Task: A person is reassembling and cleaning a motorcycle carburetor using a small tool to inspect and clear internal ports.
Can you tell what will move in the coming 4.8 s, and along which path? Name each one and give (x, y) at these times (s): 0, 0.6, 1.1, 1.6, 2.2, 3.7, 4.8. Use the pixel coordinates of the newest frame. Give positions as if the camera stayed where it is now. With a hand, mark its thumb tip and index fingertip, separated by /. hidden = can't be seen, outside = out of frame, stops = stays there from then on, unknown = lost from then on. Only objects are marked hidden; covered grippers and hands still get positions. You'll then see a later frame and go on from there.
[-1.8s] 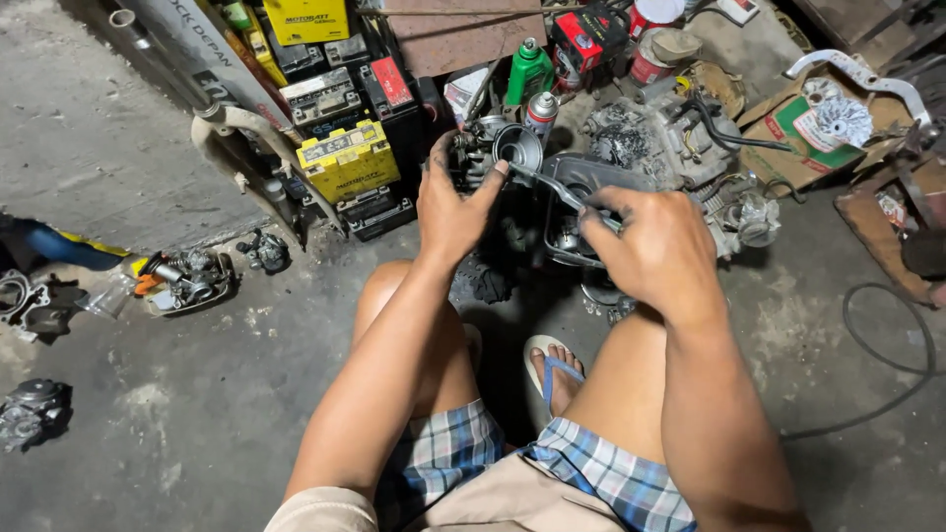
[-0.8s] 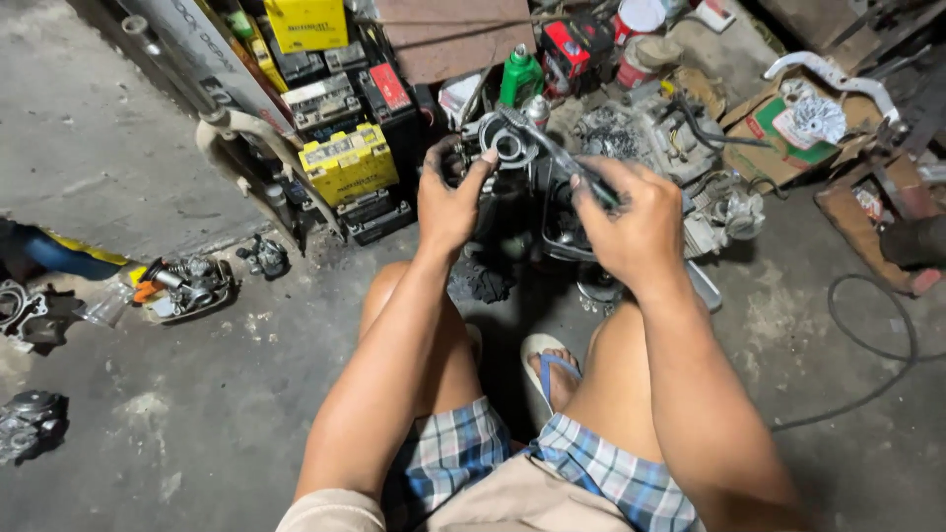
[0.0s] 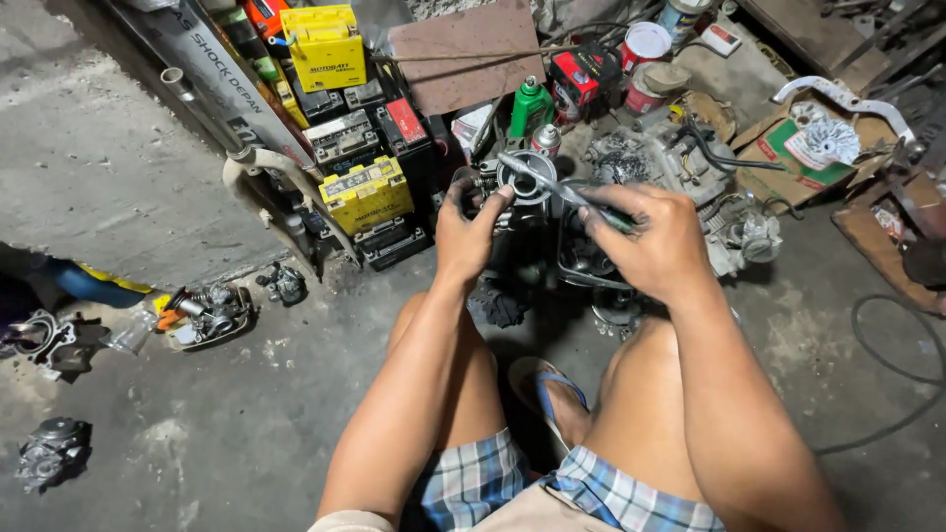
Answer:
silver metal carburetor body: (507, 180) (485, 178) (480, 175) (479, 174) (478, 179) (514, 158) (498, 155)
green-handled cleaning toothbrush: (566, 192) (550, 179) (535, 191) (528, 203) (532, 193) (576, 176) (588, 173)
left hand: (510, 190)/(476, 181) (486, 187)/(455, 183) (485, 190)/(445, 193) (495, 185)/(469, 189) (509, 187)/(471, 190) (550, 176)/(494, 167) (525, 163)/(478, 174)
right hand: (586, 214)/(585, 196) (571, 204)/(569, 185) (547, 212)/(547, 198) (544, 222)/(543, 207) (547, 215)/(547, 200) (590, 199)/(591, 187) (598, 191)/(600, 182)

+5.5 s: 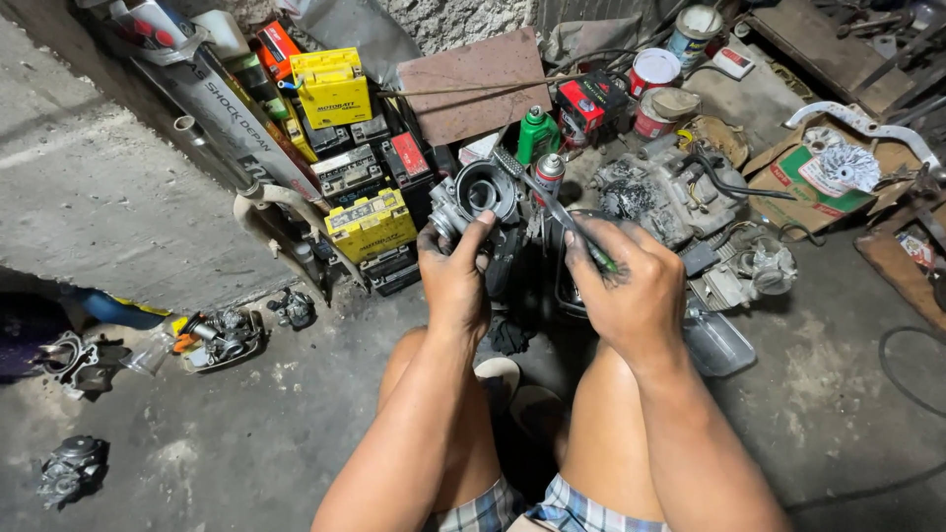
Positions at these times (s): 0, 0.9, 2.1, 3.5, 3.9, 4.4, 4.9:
silver metal carburetor body: (475, 201) (457, 195) (459, 197) (457, 198) (454, 184) (481, 185) (467, 194)
green-handled cleaning toothbrush: (562, 216) (553, 227) (560, 220) (570, 225) (576, 201) (565, 203) (556, 205)
left hand: (497, 209)/(458, 215) (480, 197)/(437, 211) (496, 214)/(428, 202) (493, 217)/(420, 195) (458, 192)/(440, 199) (472, 185)/(478, 196) (433, 183)/(471, 200)
right hand: (573, 236)/(573, 226) (577, 253)/(572, 240) (587, 230)/(587, 229) (603, 240)/(602, 230) (585, 226)/(588, 210) (534, 278)/(543, 265) (567, 218)/(573, 210)

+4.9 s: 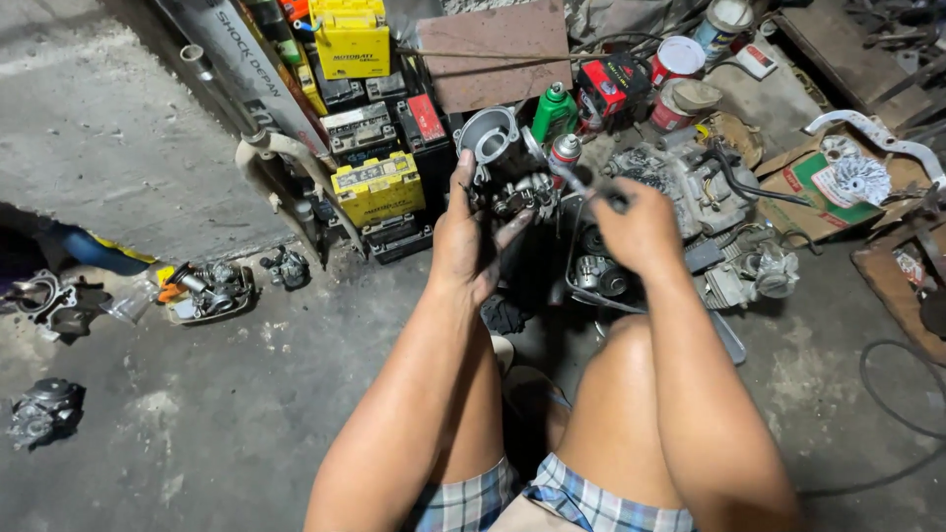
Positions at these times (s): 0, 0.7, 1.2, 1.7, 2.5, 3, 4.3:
silver metal carburetor body: (501, 163) (477, 160) (483, 163) (484, 165) (500, 171) (499, 168) (494, 165)
green-handled cleaning toothbrush: (581, 186) (573, 198) (588, 197) (586, 192) (604, 190) (585, 193) (579, 189)
left hand: (470, 146)/(501, 170) (440, 151)/(483, 164) (435, 147)/(485, 167) (440, 150)/(489, 168) (455, 155)/(496, 172) (454, 153)/(497, 170) (449, 149)/(493, 168)
right hand: (592, 200)/(597, 193) (598, 214)/(595, 206) (607, 206)/(607, 194) (611, 202)/(608, 191) (634, 197)/(625, 189) (619, 201)/(610, 192) (609, 199)/(606, 187)

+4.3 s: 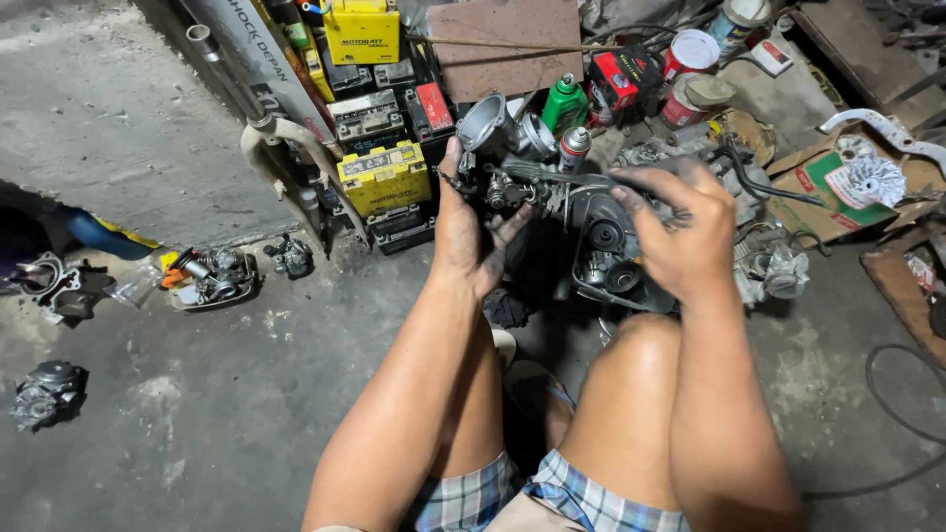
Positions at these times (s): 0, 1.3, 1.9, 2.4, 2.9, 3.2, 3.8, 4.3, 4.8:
left hand: (455, 133)/(499, 156) (471, 138)/(517, 164) (472, 137)/(514, 156) (465, 137)/(509, 157) (460, 136)/(506, 161) (464, 134)/(509, 161) (445, 134)/(489, 158) stops
right hand: (617, 189)/(614, 178) (601, 185)/(602, 175) (618, 182)/(614, 176) (613, 186)/(611, 177) (600, 185)/(596, 174) (598, 185)/(597, 175) (618, 188)/(613, 176) (622, 183)/(612, 174) (626, 183)/(611, 174)

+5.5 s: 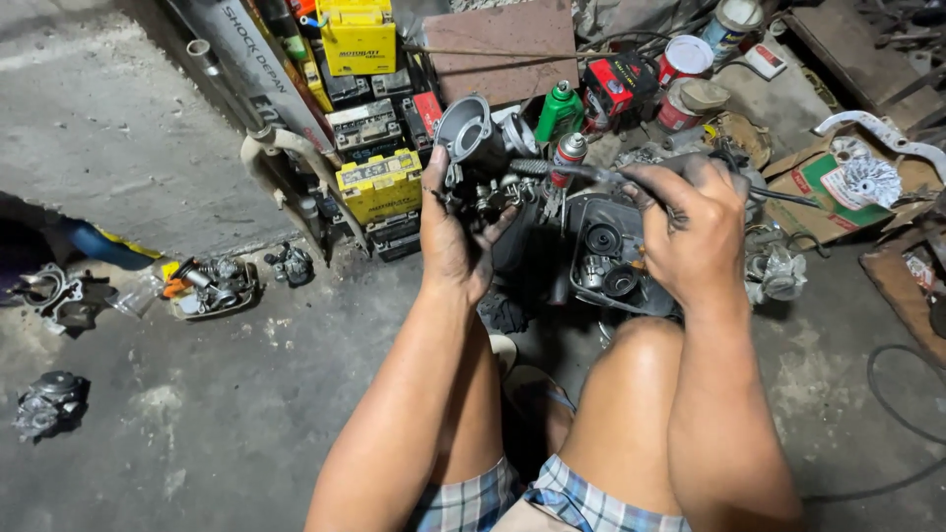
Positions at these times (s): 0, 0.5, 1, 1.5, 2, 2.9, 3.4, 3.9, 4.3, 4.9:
silver metal carburetor body: (485, 154) (481, 154) (481, 153) (484, 158) (509, 158) (517, 154) (519, 158) (519, 154) (507, 149) (498, 144)
green-handled cleaning toothbrush: (597, 174) (575, 184) (587, 166) (574, 168) (579, 177) (585, 175) (578, 177) (602, 170) (613, 172) (600, 170)
left hand: (437, 143)/(481, 158) (436, 137)/(481, 158) (433, 141)/(480, 163) (439, 139)/(485, 159) (465, 136)/(509, 158) (489, 131)/(522, 161) (492, 123)/(526, 159) (496, 134)/(520, 166) (481, 128)/(506, 158) (485, 140)/(494, 165)
right hand: (636, 185)/(626, 177) (627, 187)/(614, 182) (627, 177)/(623, 171) (602, 179)/(599, 169) (606, 188)/(603, 174) (611, 184)/(610, 172) (599, 186)/(599, 174) (627, 181)/(621, 170) (643, 179)/(635, 169) (624, 193)/(621, 181)

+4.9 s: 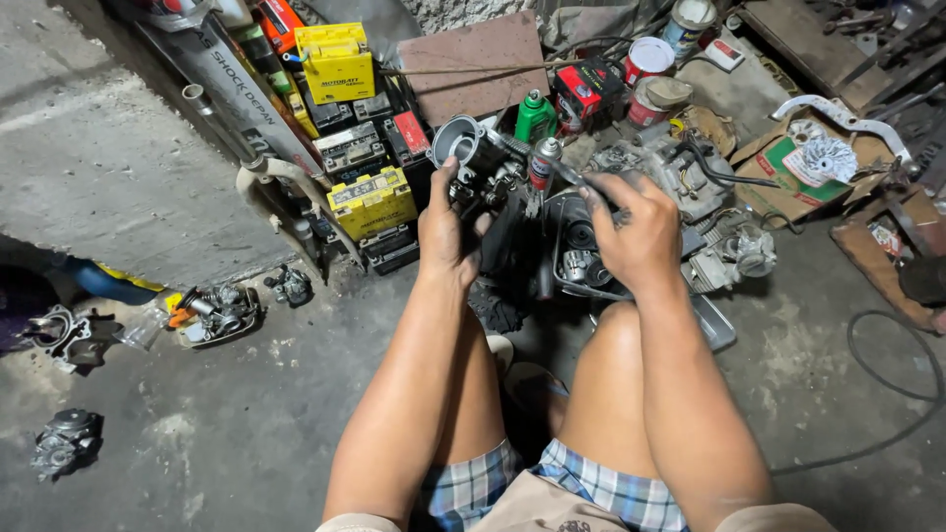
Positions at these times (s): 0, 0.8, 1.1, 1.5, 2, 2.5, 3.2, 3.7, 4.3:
silver metal carburetor body: (473, 158) (506, 166) (488, 161) (481, 161) (487, 163) (473, 155) (473, 154) (469, 153) (465, 156)
green-handled cleaning toothbrush: (566, 173) (565, 184) (581, 170) (568, 181) (561, 174) (567, 178) (569, 187) (567, 192) (555, 202)
left hand: (460, 156)/(472, 177) (506, 162)/(480, 167) (492, 160)/(462, 167) (481, 161)/(453, 171) (495, 162)/(462, 168) (472, 159)/(445, 167) (468, 157)/(444, 165) (464, 154)/(444, 166) (458, 151)/(433, 172)
right hand: (589, 191)/(585, 181) (571, 198)/(572, 188) (595, 196)/(596, 182) (583, 202)/(585, 190) (579, 193)/(580, 187) (588, 203)/(591, 194) (587, 209)/(591, 200) (583, 213)/(588, 202) (570, 221)/(575, 211)

